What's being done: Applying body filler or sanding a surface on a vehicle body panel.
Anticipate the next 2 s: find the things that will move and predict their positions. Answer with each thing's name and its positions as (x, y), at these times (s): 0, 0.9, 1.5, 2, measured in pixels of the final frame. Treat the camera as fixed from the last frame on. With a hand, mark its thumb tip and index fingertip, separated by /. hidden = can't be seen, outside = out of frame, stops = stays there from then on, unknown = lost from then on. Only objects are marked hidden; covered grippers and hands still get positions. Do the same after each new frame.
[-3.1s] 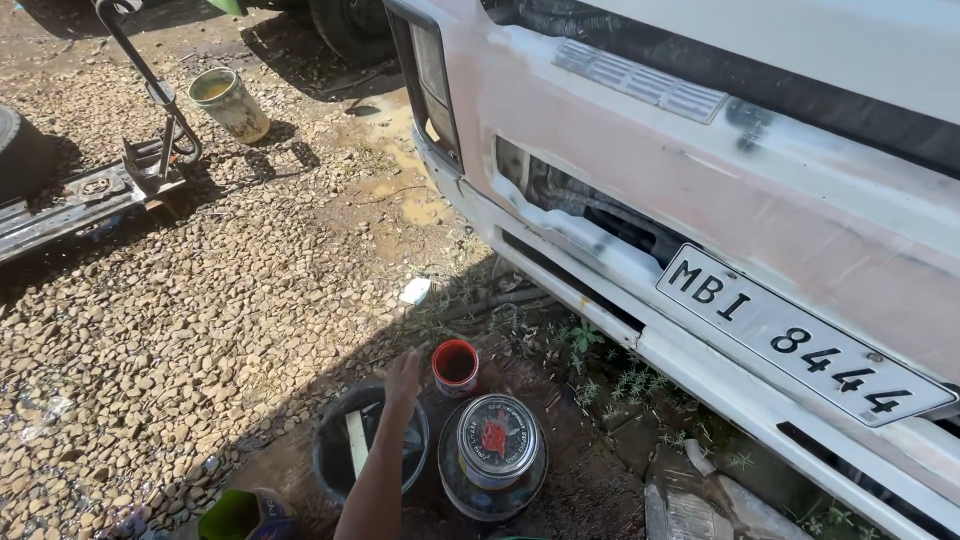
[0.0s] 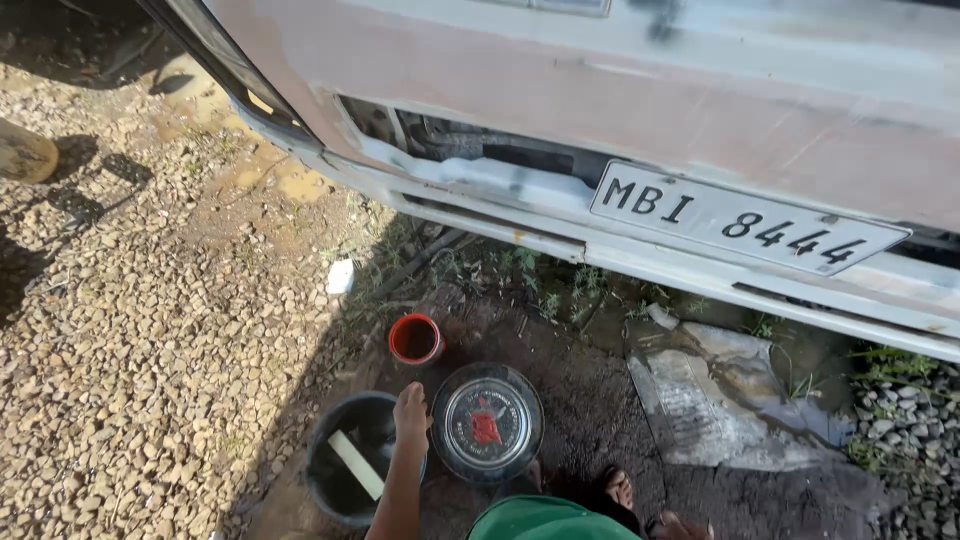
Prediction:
yellow-labelled can with red-smeared lid: (486, 428) (486, 441) (572, 465) outside
left hand: (417, 384)/(420, 382) (437, 436)/(439, 436) unknown
right hand: (669, 507)/(657, 491) (521, 405)/(517, 391) (626, 439)/(597, 428) outside

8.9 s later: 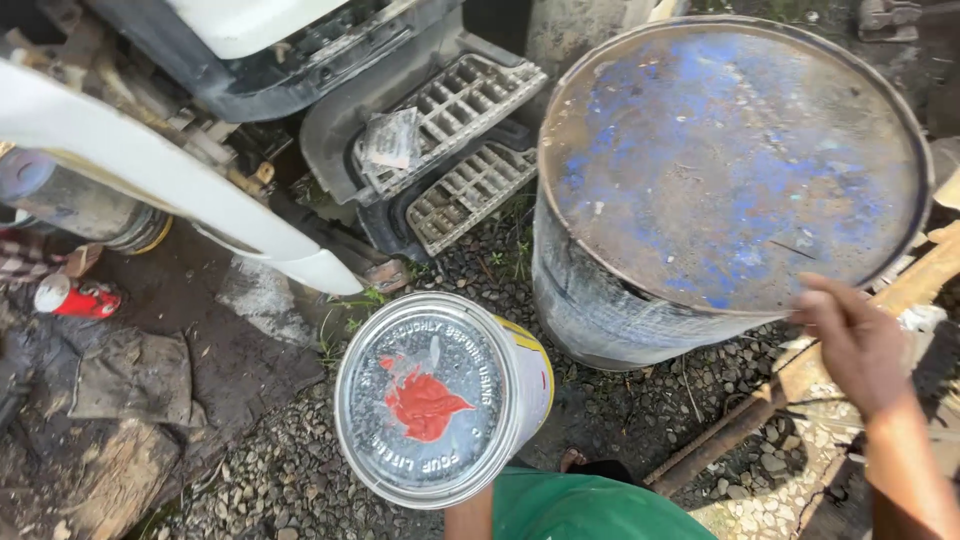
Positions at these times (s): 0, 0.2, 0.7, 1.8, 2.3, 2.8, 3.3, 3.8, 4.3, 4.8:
yellow-labelled can with red-smeared lid: (439, 399) (467, 389) (643, 217) (647, 35) (647, 35) (647, 35) (647, 35) (647, 35) (647, 35) hidden
smaller metal putty spreader: (391, 139) (391, 139) (391, 139) (391, 139) (401, 145) (412, 211) (385, 276) (379, 273) (459, 280) outside
larger metal putty spreader: hidden hidden hidden hidden hidden (386, 142) (430, 167) (486, 199) (560, 242) outside
left hand: (397, 445)/(434, 419) (430, 386)/(472, 367) (541, 131)/(561, 122) (409, 178)/(402, 174) (401, 145)/(364, 134) (394, 219)/(391, 205) (365, 278)/(370, 268) (359, 275)/(368, 261) (435, 277)/(449, 269) (580, 530)/(606, 528)
right hand: (814, 297)/(810, 282) (650, 340)/(625, 304) (678, 246)/(670, 226) (586, 263)/(581, 263) (545, 324)/(540, 322) (492, 215)/(490, 210) (360, 159)/(391, 140) (403, 142)/(409, 134) (552, 259)/(562, 249) outside

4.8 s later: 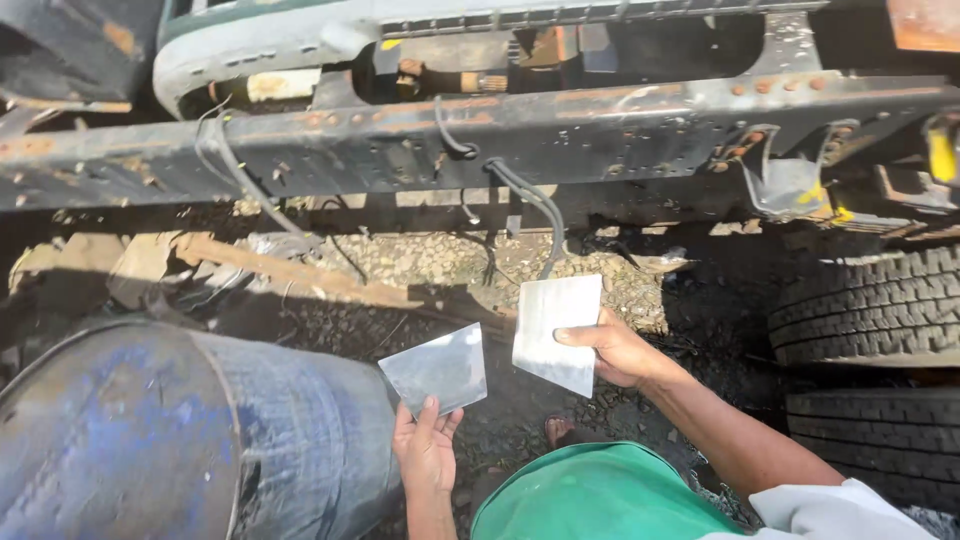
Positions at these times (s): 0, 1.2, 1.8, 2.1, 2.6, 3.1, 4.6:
smaller metal putty spreader: (437, 370) (761, 92) outside outside outside outside outside
larger metal putty spreader: (558, 333) outside outside outside outside outside outside
left hand: (432, 401)/(423, 383) (727, 96)/(734, 95) outside/(893, 0) outside/(948, 26) outside/(929, 20) outside/(936, 14) outside/(931, 18)
right hand: (559, 336)/(542, 311) outside outside outside outside/(959, 11) outside outside

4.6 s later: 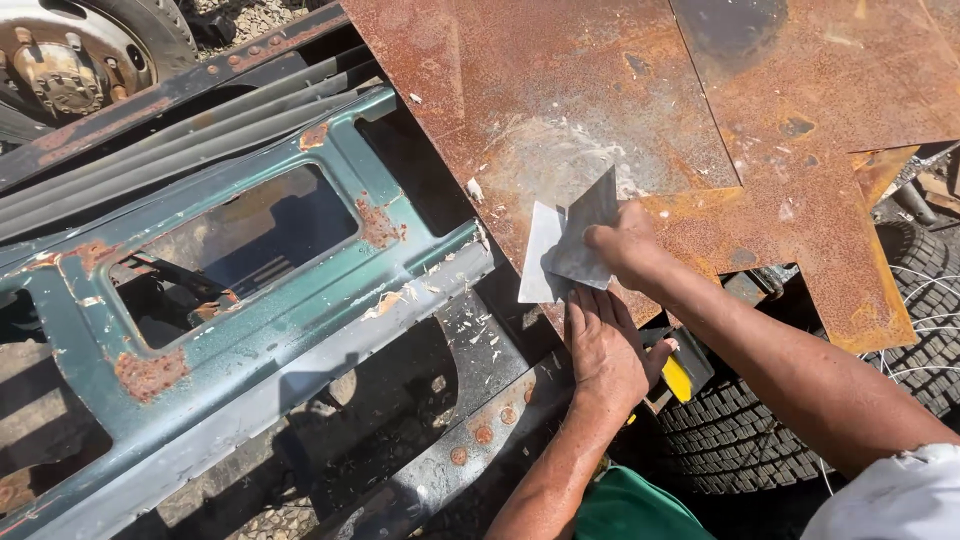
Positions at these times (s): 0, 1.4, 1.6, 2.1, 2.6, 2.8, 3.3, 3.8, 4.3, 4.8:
smaller metal putty spreader: (545, 256) (568, 252) (574, 255) (570, 260) (569, 259) (573, 259) (571, 263) (573, 251) (598, 256) (594, 254)
larger metal putty spreader: (583, 233) (649, 217) (647, 247) (629, 258) (618, 232) (630, 240) (634, 256) (770, 121) (706, 192) (661, 257)
left hand: (670, 344)/(601, 285) (668, 345)/(621, 301) (647, 352)/(626, 312) (652, 362)/(613, 317) (655, 363)/(617, 302) (654, 364)/(612, 321) (654, 366)/(617, 324) (654, 305)/(607, 244) (596, 299)/(586, 238) (582, 313)/(576, 252)
right hand: (578, 228)/(580, 224) (644, 214)/(638, 210) (649, 242)/(645, 240) (629, 254)/(626, 244) (624, 243)/(623, 233) (631, 244)/(628, 238) (628, 250)/(623, 241) (755, 115)/(760, 109) (701, 197)/(701, 193) (659, 252)/(651, 249)

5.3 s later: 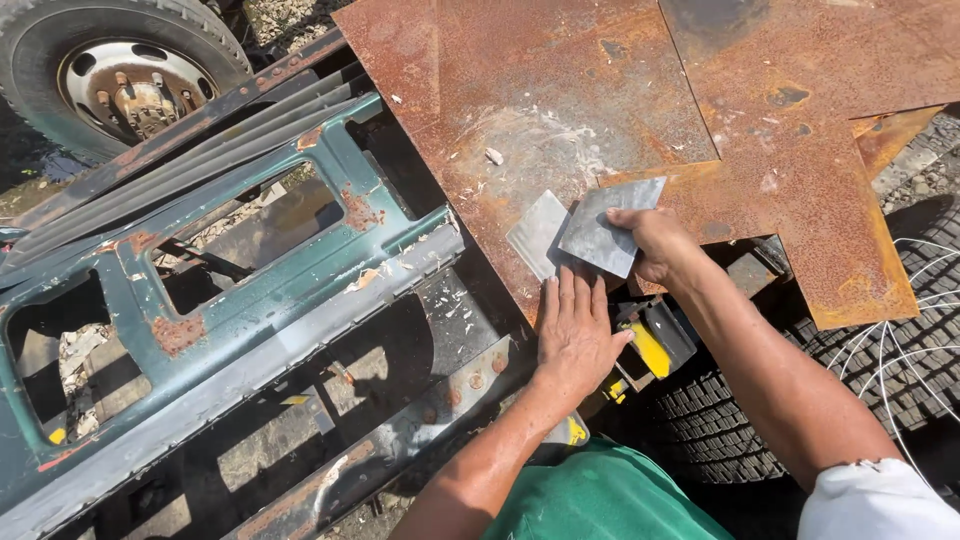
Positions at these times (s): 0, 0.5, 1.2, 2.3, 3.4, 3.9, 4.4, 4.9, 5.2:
smaller metal putty spreader: (545, 237) (545, 252) (544, 240) (555, 265) (559, 254) (566, 279) (529, 281) (541, 258) (509, 269)
larger metal putty spreader: (609, 224) (567, 198) (589, 248) (552, 208) (613, 169) (688, 193) (665, 225) (609, 242) (525, 237)
left hand: (627, 329)/(598, 276) (634, 321)/(581, 262) (630, 334)/(588, 268) (632, 340)/(588, 270) (602, 318)/(587, 278) (570, 296)/(558, 269) (503, 276)/(503, 262) (616, 342)/(590, 299) (619, 352)/(584, 301)
right hand: (617, 209)/(609, 214) (579, 201)/(581, 202) (574, 235)/(573, 233) (568, 221)/(575, 216) (606, 163)/(607, 162) (685, 183)/(684, 175) (657, 223)/(656, 219) (606, 232)/(603, 235) (531, 236)/(536, 240)

